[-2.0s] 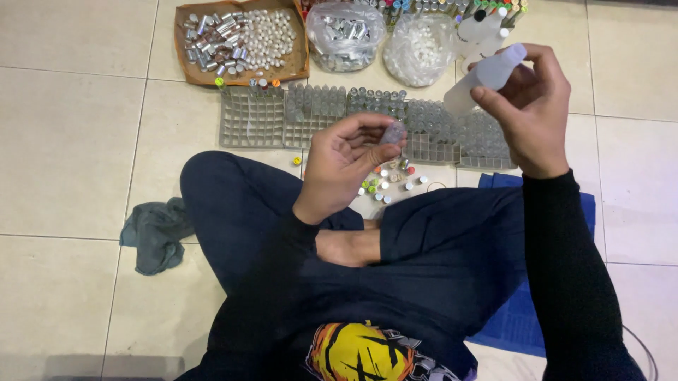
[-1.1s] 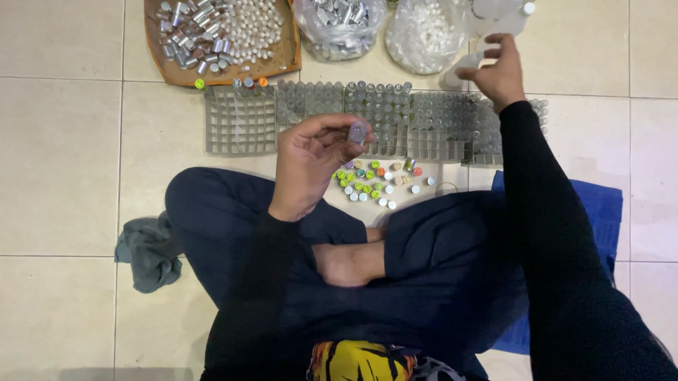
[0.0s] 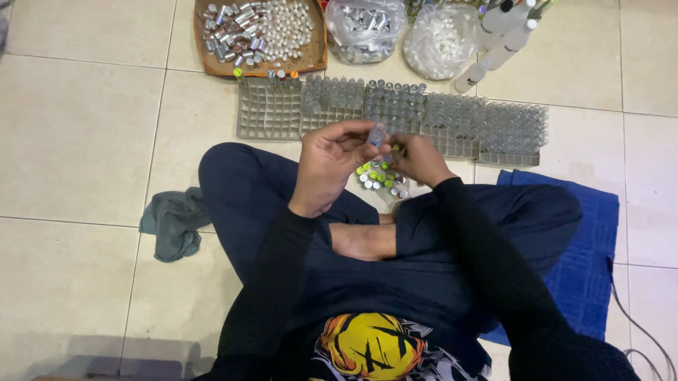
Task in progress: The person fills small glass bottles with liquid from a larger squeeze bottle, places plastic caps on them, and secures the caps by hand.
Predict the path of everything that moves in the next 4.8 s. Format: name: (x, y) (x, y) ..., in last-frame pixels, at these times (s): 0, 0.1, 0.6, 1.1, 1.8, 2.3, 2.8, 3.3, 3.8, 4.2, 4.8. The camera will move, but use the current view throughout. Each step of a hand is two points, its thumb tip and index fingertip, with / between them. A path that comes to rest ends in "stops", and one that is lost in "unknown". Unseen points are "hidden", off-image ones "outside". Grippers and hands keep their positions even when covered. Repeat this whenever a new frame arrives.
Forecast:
small glass bottle with yellow and blue label: (376, 137) (384, 141) (423, 165) (392, 147) (378, 97) (396, 109) (423, 152) (425, 161) (412, 165) (402, 157) (401, 136)
silver cap with yellow-green sticker: (397, 150) (410, 139) (451, 164) (495, 103) hidden hidden (540, 148) hidden hidden hidden (505, 103)
white plastic roller-ball insert: hidden hidden hidden hidden hidden (462, 50) (455, 146) (441, 161) (425, 173) (410, 168) (420, 127)
left hand: (385, 148)/(379, 123) (388, 152)/(384, 126) (423, 183)/(425, 150) (390, 162)/(393, 137) (382, 105)/(383, 88) (397, 122)/(399, 99) (421, 169)/(425, 137) (417, 170)/(426, 146) (394, 169)/(421, 155) (374, 177)/(411, 148) (392, 146)/(408, 125)
right hand: (391, 155)/(388, 149) (406, 150)/(401, 139) (465, 171)/(454, 162) (493, 89)/(500, 85) (456, 49)/(454, 52) (461, 53)/(463, 43) (449, 160)/(458, 141) (455, 167)/(459, 165) (448, 169)/(456, 180) (449, 152)/(446, 179) (496, 107)/(507, 83)

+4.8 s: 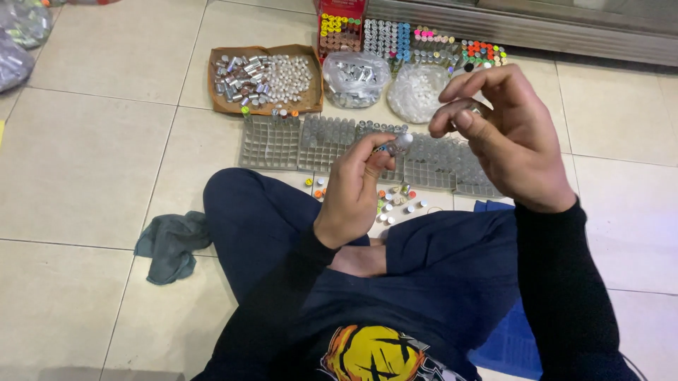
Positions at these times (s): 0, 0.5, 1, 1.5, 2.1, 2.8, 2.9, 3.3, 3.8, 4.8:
small glass bottle with yellow and blue label: (390, 147) (390, 169) (400, 174) (412, 179) (413, 180) (413, 182) (413, 182) (411, 181) (408, 184) (481, 192)
silver cap with yellow-green sticker: (466, 114) (437, 147) (434, 163) (447, 171) (450, 171) (445, 177) (442, 176) (437, 174) (426, 176) (524, 200)
white plastic roller-ball insert: (405, 140) (415, 155) hidden hidden hidden hidden hidden hidden hidden hidden
left hand: (383, 153)/(395, 140) (402, 169)/(403, 153) (414, 176)/(415, 160) (427, 182)/(433, 163) (425, 184)/(432, 166) (426, 187)/(432, 169) (426, 188)/(432, 170) (426, 181)/(429, 165) (423, 185)/(424, 165) (325, 160)/(362, 136)
right hand: (461, 117)/(467, 100) (435, 156)/(424, 136) (436, 168)/(431, 148) (497, 180)/(458, 179) (500, 182)/(450, 147) (454, 182)/(450, 165) (452, 178)/(446, 175) (432, 178)/(432, 167) (437, 155)/(423, 174) (497, 197)/(512, 187)

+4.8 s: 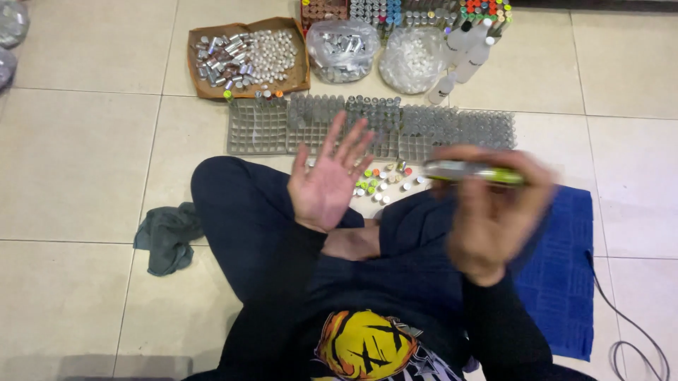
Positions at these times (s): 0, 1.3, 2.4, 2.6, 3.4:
small glass bottle with yellow and blue label: (458, 170) (490, 188) (358, 188) (471, 212) (369, 189)
silver cap with yellow-green sticker: (504, 177) (546, 200) (370, 196) (525, 236) (389, 171)
left hand: (301, 142)/(343, 113) (300, 141)/(335, 109) (329, 149)/(391, 122) (297, 142)/(353, 116) (330, 152)/(373, 123)
right hand: (475, 175)/(491, 163) (496, 188)/(547, 182) (349, 194)/(360, 176) (468, 220)/(527, 223) (390, 176)/(377, 157)

